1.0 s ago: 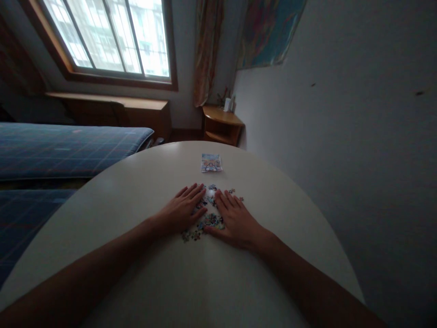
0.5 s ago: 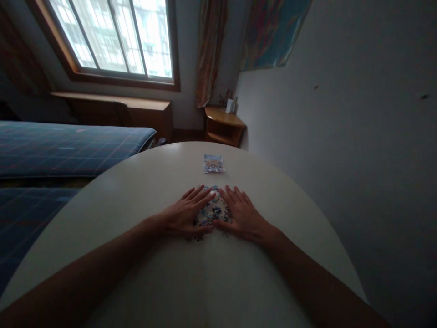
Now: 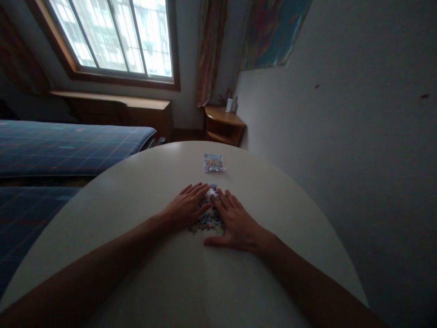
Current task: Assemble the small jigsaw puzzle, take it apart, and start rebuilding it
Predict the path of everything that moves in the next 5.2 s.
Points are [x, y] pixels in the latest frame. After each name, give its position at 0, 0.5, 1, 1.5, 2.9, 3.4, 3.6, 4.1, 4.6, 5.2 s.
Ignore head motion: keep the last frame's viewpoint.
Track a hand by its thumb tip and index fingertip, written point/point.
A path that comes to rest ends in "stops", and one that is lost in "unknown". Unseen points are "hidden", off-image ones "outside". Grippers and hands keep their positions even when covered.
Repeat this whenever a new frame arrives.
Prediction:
pile of small jigsaw pieces: [210, 213] [207, 209] [204, 200] [205, 197] [208, 198] [203, 202] [206, 201] [199, 203] [208, 192] [206, 193]
left hand: [211, 205]/[212, 188] [208, 200]/[212, 190] [210, 227]/[215, 189] [199, 189]/[197, 175] [201, 197]/[207, 188] [196, 194]/[201, 184] [192, 199]/[203, 186] [199, 187]/[203, 181] [203, 200]/[204, 184] [201, 188]/[204, 179]
right hand: [206, 246]/[212, 194] [199, 226]/[209, 189] [208, 199]/[205, 187] [205, 205]/[202, 187] [205, 203]/[211, 188] [203, 219]/[199, 197] [209, 212]/[209, 188] [188, 220]/[199, 188] [211, 198]/[209, 183] [203, 203]/[203, 182]

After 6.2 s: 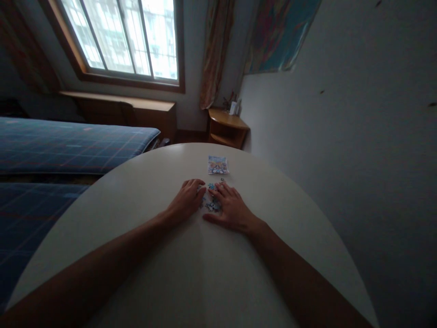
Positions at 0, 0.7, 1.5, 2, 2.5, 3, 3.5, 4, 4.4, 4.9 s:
pile of small jigsaw pieces: [211, 198] [212, 192] [216, 189] stops
left hand: [204, 187]/[206, 185] [191, 176]/[197, 179] [203, 197]/[207, 182] [209, 202]/[219, 197] [211, 205]/[218, 203] [213, 208]/[223, 203] [212, 207]/[219, 203] stops
right hand: [204, 216]/[209, 188] [188, 239]/[186, 204] [225, 186]/[226, 177] [229, 195]/[226, 186] [229, 196]/[228, 194] [235, 192]/[233, 192] [236, 197]/[231, 189] [246, 193]/[240, 190] [233, 197]/[232, 194] [231, 201]/[231, 202]

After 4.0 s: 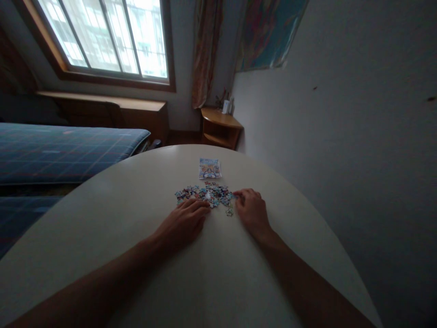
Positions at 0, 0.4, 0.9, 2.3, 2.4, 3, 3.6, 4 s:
left hand: [201, 217]/[212, 213] [201, 217]/[213, 213] [201, 217]/[210, 216] [200, 219]/[214, 218] [199, 215]/[210, 213] [200, 215]/[210, 213] [200, 216]/[208, 202] [199, 215]/[206, 202]
right hand: [240, 198]/[233, 195] [226, 204]/[225, 200] [223, 209]/[224, 209] [219, 211]/[217, 206] [219, 212]/[217, 208] [227, 208]/[223, 204] [223, 205]/[221, 193] [220, 210]/[216, 194]

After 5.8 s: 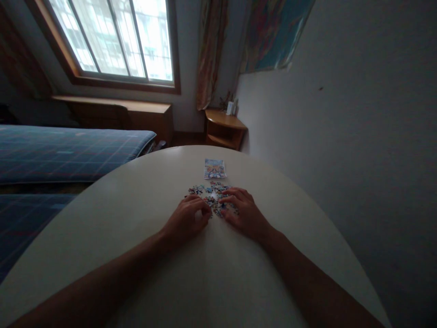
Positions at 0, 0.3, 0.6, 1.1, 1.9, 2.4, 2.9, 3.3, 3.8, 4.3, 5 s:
left hand: [207, 213]/[209, 216] [202, 213]/[206, 211] [185, 212]/[190, 205] [203, 236]/[206, 239] [200, 227]/[214, 227] [200, 220]/[209, 220] [205, 222]/[208, 226] [205, 221]/[209, 227] [208, 224]/[218, 217] [207, 223]/[217, 212] [206, 218]/[207, 220]
right hand: [223, 211]/[220, 203] [218, 225]/[215, 218] [216, 235]/[206, 220] [218, 226]/[209, 214] [221, 219]/[218, 217] [227, 215]/[220, 215] [227, 220]/[225, 212] [232, 215]/[226, 212] [226, 211]/[222, 203] [227, 203]/[228, 195] [223, 215]/[221, 210]

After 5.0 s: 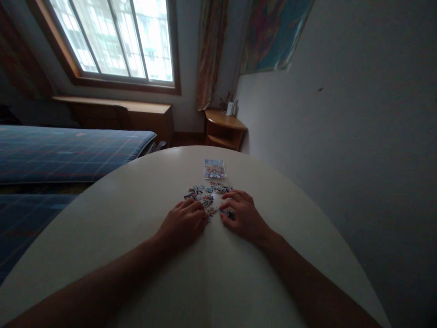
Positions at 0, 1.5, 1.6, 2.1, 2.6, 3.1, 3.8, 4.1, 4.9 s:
pale blue patterned jigsaw piece: [223, 213] [223, 222] stops
left hand: [206, 218]/[207, 220] [207, 226]/[220, 225] [207, 226]/[221, 225] [203, 213]/[206, 206] [188, 206]/[193, 196] [195, 209]/[200, 191] [186, 198]/[185, 185] [185, 197]/[187, 182] [199, 209]/[203, 189]
right hand: [223, 215]/[221, 210] [229, 210]/[228, 208] [227, 211]/[222, 204] [221, 219]/[215, 206] [223, 212]/[220, 202] [223, 213]/[219, 202] [222, 213]/[218, 203] [227, 204]/[223, 199] [236, 193]/[230, 193]

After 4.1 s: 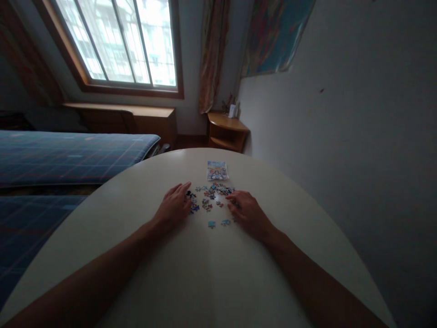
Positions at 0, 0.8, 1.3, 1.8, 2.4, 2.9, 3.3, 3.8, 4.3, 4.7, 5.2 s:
left hand: [188, 198]/[191, 184] [203, 210]/[206, 190] [199, 211]/[204, 208] [209, 228]/[219, 221] [205, 225]/[208, 227] [206, 225]/[209, 227] [207, 224]/[209, 226] [206, 226]/[211, 226] [206, 226]/[208, 226] [208, 226]/[211, 224] [208, 232]/[218, 230]
right hand: [229, 204]/[225, 200] [238, 193]/[232, 194] [248, 190]/[241, 192] [239, 203]/[236, 200] [238, 210]/[237, 206] [227, 212]/[225, 206] [222, 217]/[219, 210] [220, 222]/[211, 219] [220, 226]/[215, 221] [224, 227]/[221, 219] [244, 200]/[244, 197]

